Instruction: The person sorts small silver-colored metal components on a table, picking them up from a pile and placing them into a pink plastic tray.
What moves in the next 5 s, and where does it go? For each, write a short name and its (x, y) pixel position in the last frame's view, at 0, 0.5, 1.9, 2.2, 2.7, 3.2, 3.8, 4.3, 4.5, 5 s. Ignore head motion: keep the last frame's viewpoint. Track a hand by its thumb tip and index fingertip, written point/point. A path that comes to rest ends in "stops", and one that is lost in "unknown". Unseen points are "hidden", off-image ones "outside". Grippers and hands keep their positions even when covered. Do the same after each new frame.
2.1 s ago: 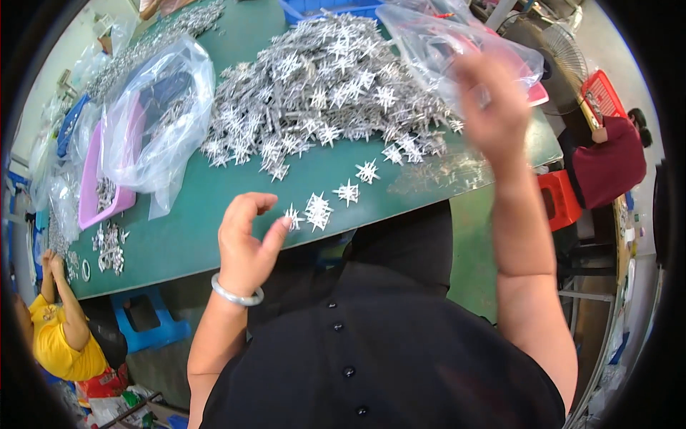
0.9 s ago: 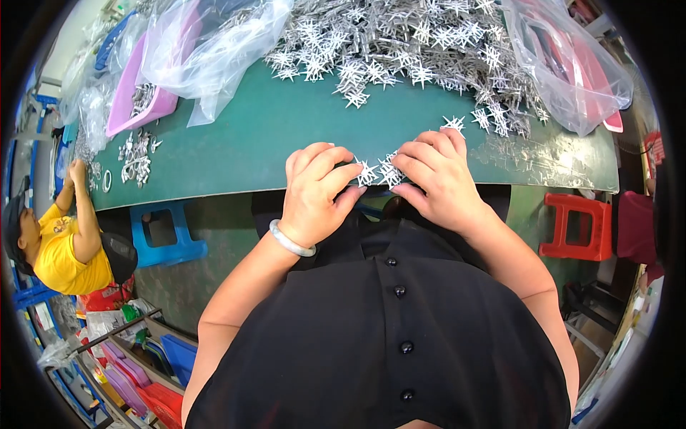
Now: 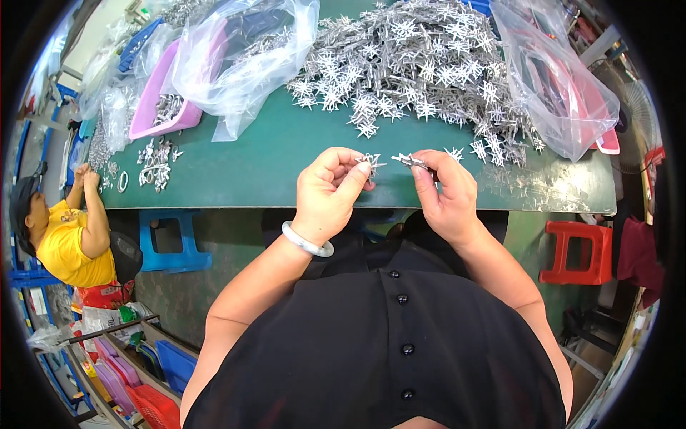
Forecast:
silver star-shaped metal piece: (371, 164) (364, 161) (358, 165) (367, 164) (368, 164) (331, 132) hidden hidden hidden hidden
silver star-shaped metal piece: (408, 161) (378, 161) (396, 160) (395, 165) (393, 167) (440, 172) (412, 183) stops
left hand: (364, 165)/(366, 162) (371, 172)/(362, 152) (353, 169)/(360, 145) (360, 169)/(369, 143) (357, 166)/(372, 145) (316, 112)/(333, 112) (285, 139)/(289, 138) (319, 178)/(317, 178) (322, 177)/(321, 175) (324, 235)/(329, 212)
right hand: (414, 169)/(417, 162) (391, 184)/(390, 168) (409, 167)/(406, 146) (407, 170)/(404, 143) (404, 170)/(402, 145) (422, 169)/(417, 150) (481, 183)/(476, 170) (449, 189)/(452, 176) (454, 189)/(456, 175) (438, 187)/(444, 176)

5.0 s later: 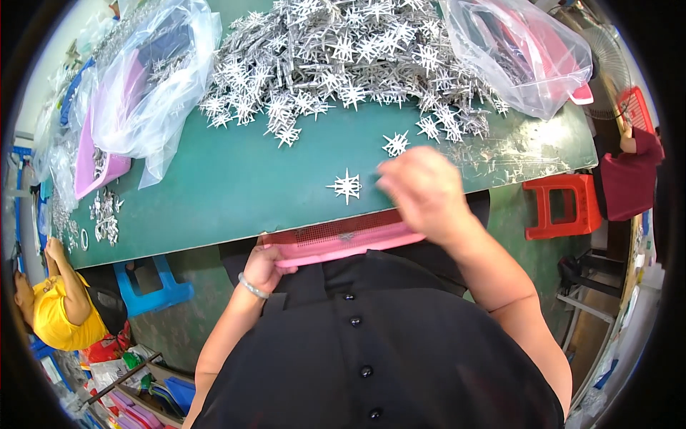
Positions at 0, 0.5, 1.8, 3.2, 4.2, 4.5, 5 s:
pink plastic mesh tray: (343, 238) (353, 242) (349, 242) (356, 242) (359, 241) (359, 235) (358, 236)
silver star-shaped metal piece: (396, 144) (395, 147) (336, 206) stops
silver star-shaped metal piece: hidden hidden (404, 147) (386, 170) stops
left hand: (281, 251)/(282, 225) (280, 268)/(291, 243) (284, 269)/(297, 237) stops
right hand: (385, 185)/(388, 171) (408, 158)/(398, 138) (409, 196)/(407, 170) (433, 177)/(429, 156) (408, 163)/(412, 146) (504, 45)/(502, 29) (571, 73)/(570, 53)

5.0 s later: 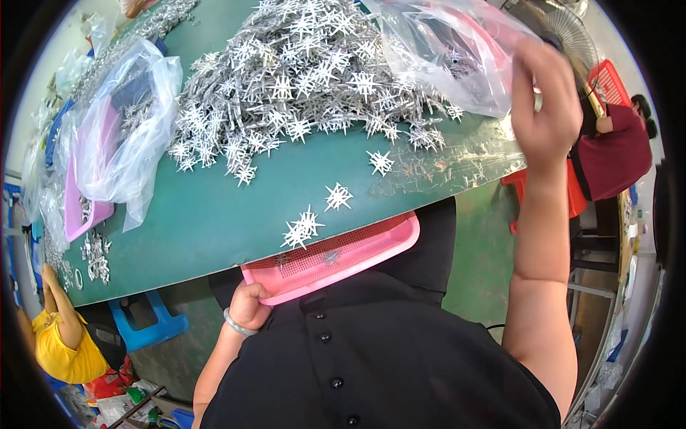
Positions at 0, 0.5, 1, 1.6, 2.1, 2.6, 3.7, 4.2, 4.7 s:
small cluster of silver metal pieces: (426, 137) (419, 142) (364, 183) (358, 188) (366, 188) (361, 201) stops
silver star-shaped metal piece: hidden hidden hidden hidden (383, 152) (383, 152) (383, 152) (377, 164) (390, 170)
right hand: (520, 68)/(514, 46) (426, 167)/(428, 141) (377, 200)/(372, 175) (357, 207)/(351, 178) (391, 194)/(387, 160) (384, 201)/(390, 178) (421, 161)/(412, 147) (401, 169)/(390, 158) (397, 181)/(394, 154)

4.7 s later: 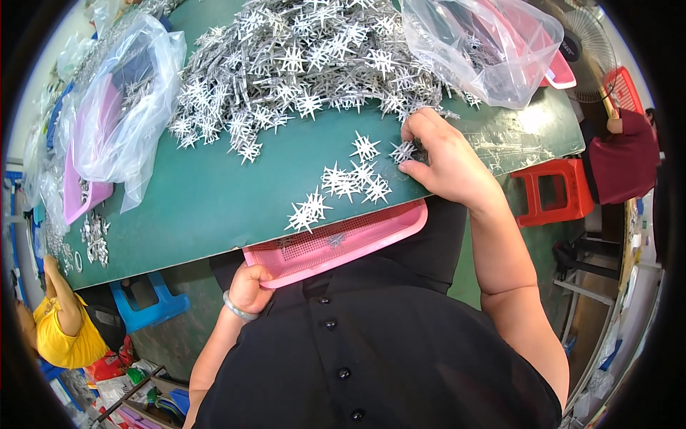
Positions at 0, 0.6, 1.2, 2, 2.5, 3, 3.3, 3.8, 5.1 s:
pink plastic mesh tray: (336, 242) (335, 242) (334, 244) (334, 244) (333, 244) (333, 242) (334, 243) (332, 244) (323, 250)
small cluster of silver metal pieces: (371, 182) (371, 182) (371, 182) (371, 182) (371, 182) (371, 182) (371, 182) (371, 182) (300, 217)
silver star-shaped metal piece: (403, 152) (410, 148) (389, 153) (383, 162) (378, 166) (418, 162) (420, 187) (420, 190) hidden
right hand: (410, 165)/(408, 136) (414, 151)/(420, 143) (397, 154)/(400, 149) (396, 165)/(402, 164) (392, 169)/(395, 171) (427, 173)/(430, 174) (425, 208)/(426, 198) (419, 211)/(421, 201) (320, 255)/(292, 222)

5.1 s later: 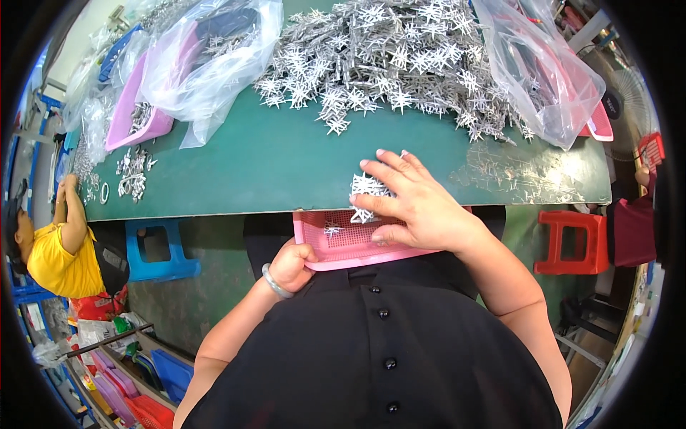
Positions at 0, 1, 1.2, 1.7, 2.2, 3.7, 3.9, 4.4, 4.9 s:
small cluster of silver metal pieces: (370, 195) (356, 233) stops
handful of silver metal pieces: (343, 107) (317, 102) (322, 116) (351, 143) (370, 147) (376, 148) stops
right hand: (377, 236)/(361, 198) (309, 118)/(306, 87) (319, 132)/(314, 102) (377, 179)/(359, 138) (423, 172)/(408, 146) (423, 182)/(422, 166) (409, 204)/(406, 191) (421, 196)/(413, 183) (438, 190)/(429, 183)

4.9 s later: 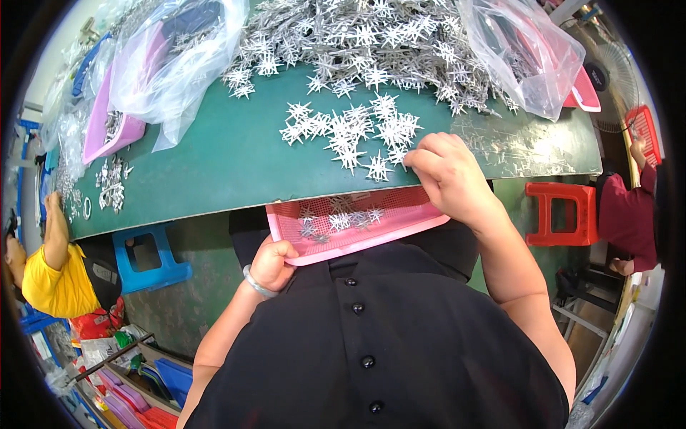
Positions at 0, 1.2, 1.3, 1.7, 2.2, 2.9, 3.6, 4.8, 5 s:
silver star-shaped metal piece: (377, 168) (407, 168) stops
silver star-shaped metal piece: hidden hidden hidden (407, 127) (410, 129) (425, 146) stops
right hand: (422, 168)/(412, 162) (418, 190)/(422, 160) (414, 192)/(419, 164) (418, 136)/(419, 120) (435, 132)/(429, 114) (433, 165)/(445, 156) (445, 155)/(437, 130) (463, 151)/(457, 143) (470, 148)/(459, 139)

